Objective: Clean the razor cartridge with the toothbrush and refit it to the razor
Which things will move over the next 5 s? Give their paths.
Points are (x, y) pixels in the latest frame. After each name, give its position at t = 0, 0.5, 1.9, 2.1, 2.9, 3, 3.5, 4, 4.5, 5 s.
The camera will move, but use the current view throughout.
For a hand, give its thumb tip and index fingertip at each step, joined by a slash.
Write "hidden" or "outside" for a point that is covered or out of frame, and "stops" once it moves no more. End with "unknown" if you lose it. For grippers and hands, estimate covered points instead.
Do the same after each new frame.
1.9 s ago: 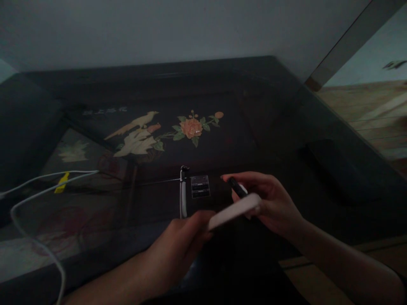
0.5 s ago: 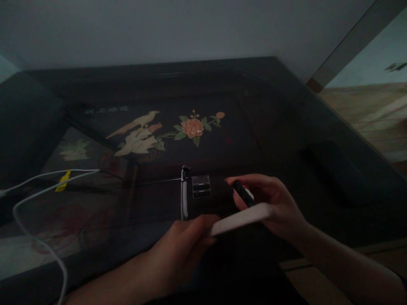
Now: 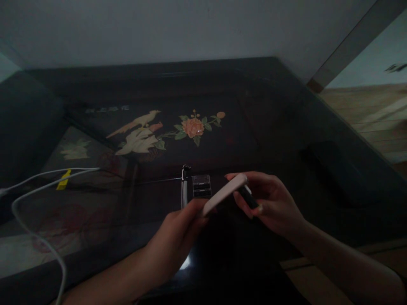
white toothbrush: (212, 202) (224, 221) (215, 210) (215, 209) (219, 215) (215, 208) (213, 204) (221, 219) (223, 221) (217, 214)
left hand: (204, 219)/(216, 216) (209, 228)/(222, 224) (206, 220)/(218, 217) (207, 222)/(218, 218) (207, 225)/(220, 221) (205, 219)/(218, 214) (204, 220)/(217, 216) (207, 227)/(222, 222) (209, 230)/(224, 226) (206, 224)/(218, 221)

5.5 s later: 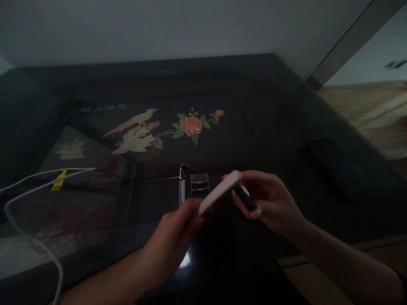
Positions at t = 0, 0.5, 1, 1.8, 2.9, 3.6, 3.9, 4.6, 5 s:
white toothbrush: (207, 202) (209, 202) (212, 205) (221, 220) (191, 207) (190, 201) (189, 199) (183, 198) (190, 200)
black and green razor cartridge: (244, 196) (244, 195) (245, 195) (240, 189) (210, 211) (213, 205) (213, 206) (214, 219) (207, 232)
left hand: (201, 217)/(212, 216) (202, 217)/(212, 215) (203, 219)/(214, 215) (207, 230)/(221, 224) (216, 226)/(213, 220) (206, 211)/(205, 216) (206, 211)/(206, 214) (207, 214)/(203, 215) (210, 222)/(204, 223)
right hand: (247, 219)/(233, 179) (248, 220)/(231, 180) (248, 219)/(231, 179) (244, 209)/(227, 177) (204, 227)/(201, 200) (214, 211)/(208, 194) (221, 200)/(216, 201) (220, 226)/(217, 216) (212, 251)/(197, 213)

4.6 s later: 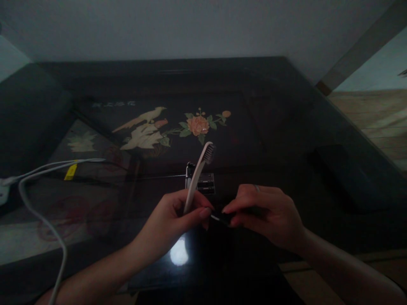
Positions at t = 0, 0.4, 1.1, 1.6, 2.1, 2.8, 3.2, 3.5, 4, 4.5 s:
white toothbrush: (191, 195) (197, 197) (200, 191) (212, 205) (206, 199) (207, 197) (218, 213) (220, 214) (217, 212) (210, 201)
black and green razor cartridge: (221, 218) (213, 230) (222, 216) (248, 187) (249, 181) (249, 181) (245, 177) (245, 178) (245, 178) (249, 183)
left hand: (214, 212)/(210, 213) (217, 220)/(210, 221) (201, 197)/(209, 213) (206, 216)/(209, 223) (205, 210)/(206, 219) (208, 212)/(208, 221) (212, 218)/(211, 227) (214, 222)/(211, 231) (214, 219)/(211, 230) (210, 216)/(209, 225)
right hand: (227, 224)/(224, 215) (218, 249)/(204, 210) (222, 240)/(213, 202) (260, 198)/(230, 177) (258, 192)/(232, 170) (255, 192)/(236, 167) (253, 194)/(234, 167) (252, 194)/(233, 168) (252, 194)/(233, 168) (255, 197)/(236, 167)

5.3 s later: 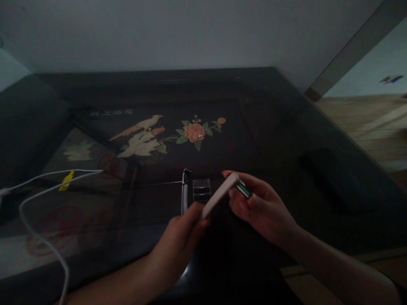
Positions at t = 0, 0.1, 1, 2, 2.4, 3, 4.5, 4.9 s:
white toothbrush: (208, 208) (206, 206) (210, 211) (207, 206) (212, 214) (203, 215) (160, 190) (163, 182)
black and green razor cartridge: (242, 189) (241, 188) (238, 186) (241, 187) (239, 184) (246, 171) (221, 178) (202, 181)
left hand: (207, 221)/(206, 230) (205, 218)/(205, 228) (209, 223)/(208, 234) (207, 219)/(207, 230) (212, 224)/(210, 236) (204, 216)/(213, 229) (195, 185)/(202, 180) (197, 200)/(198, 177)
right hand: (247, 199)/(227, 174) (247, 198)/(228, 174) (245, 197)/(226, 174) (247, 198)/(228, 173) (243, 197)/(227, 174) (254, 175)/(233, 164) (230, 173)/(231, 177) (206, 179)/(206, 181)

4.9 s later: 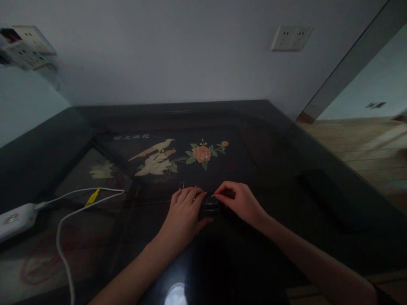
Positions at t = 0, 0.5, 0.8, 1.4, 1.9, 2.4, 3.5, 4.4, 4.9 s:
white toothbrush: (179, 197) (182, 194) (181, 195) (182, 196) (181, 196) (179, 217) (186, 204) stops
black and green razor cartridge: (212, 197) (213, 200) (213, 198) (214, 203) (214, 205) (216, 206) (240, 193) (219, 206) (230, 234)
silver razor handle: (201, 209) (201, 209) (201, 209) (201, 209) (201, 209) (201, 209) (217, 207) (200, 204) (218, 217)
clear plastic cartridge case: (209, 206) (213, 205) (215, 202) (216, 207) (216, 209) (221, 209) stops
left hand: (207, 216)/(208, 194) (212, 214)/(208, 198) (212, 212)/(209, 195) (215, 217)/(213, 199) (215, 221)/(214, 202) (203, 204)/(193, 202) (214, 208)/(214, 210) (216, 207)/(213, 212) (230, 229)/(220, 240)
right hand: (216, 196)/(215, 198) (215, 196)/(214, 194) (220, 198)/(218, 199) (219, 206)/(217, 206) (217, 210)/(218, 211) (218, 211)/(218, 212) (240, 187)/(248, 194) (218, 207)/(223, 212) (229, 248)/(224, 237)

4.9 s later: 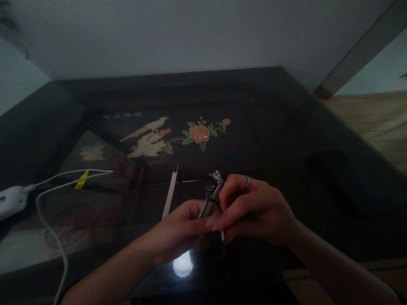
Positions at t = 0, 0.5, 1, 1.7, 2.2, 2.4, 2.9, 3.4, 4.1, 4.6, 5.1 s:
black and green razor cartridge: (222, 229) (242, 178) (233, 180) (230, 179) (248, 219) (239, 203) (234, 185) (237, 182) (237, 184) (236, 185) (235, 187)
silver razor handle: (207, 208) (207, 190) (210, 192) (204, 191) (208, 209) (203, 199) (201, 190) (203, 192) stops
left hand: (223, 222)/(212, 230) (212, 188)/(214, 207) (213, 195)/(215, 209) (208, 194)/(210, 203) (208, 212)/(210, 202) (202, 201)/(204, 194) (195, 192)/(201, 182) (195, 198)/(203, 184) (195, 197)/(203, 186) (195, 197)/(204, 187) (197, 195)/(205, 188)
right hand: (219, 245)/(214, 234) (240, 177)/(248, 185) (234, 177)/(242, 184) (228, 178)/(228, 175) (244, 218)/(243, 203) (237, 201)/(235, 183) (232, 206)/(233, 163) (235, 203)/(237, 165) unknown

